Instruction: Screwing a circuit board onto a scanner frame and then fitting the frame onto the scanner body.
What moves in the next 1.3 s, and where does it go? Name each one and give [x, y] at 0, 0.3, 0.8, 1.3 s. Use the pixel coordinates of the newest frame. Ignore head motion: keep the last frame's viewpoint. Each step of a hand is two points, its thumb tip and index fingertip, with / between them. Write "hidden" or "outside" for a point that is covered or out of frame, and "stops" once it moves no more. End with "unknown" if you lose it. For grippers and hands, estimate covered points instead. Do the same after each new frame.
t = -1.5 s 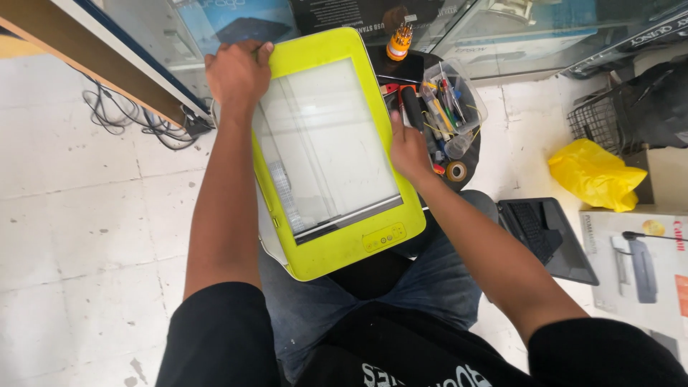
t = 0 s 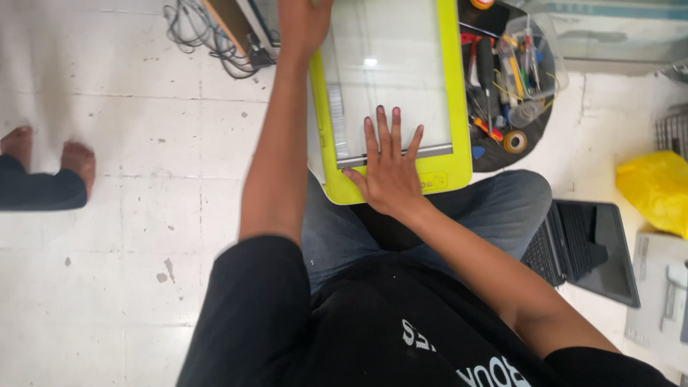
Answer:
lime green scanner frame with glass: [387, 77] [377, 83] [376, 83] [370, 83]
right hand: [345, 170]/[366, 121] [311, 153]/[325, 112] [303, 161]/[312, 125] [355, 215]/[352, 199]

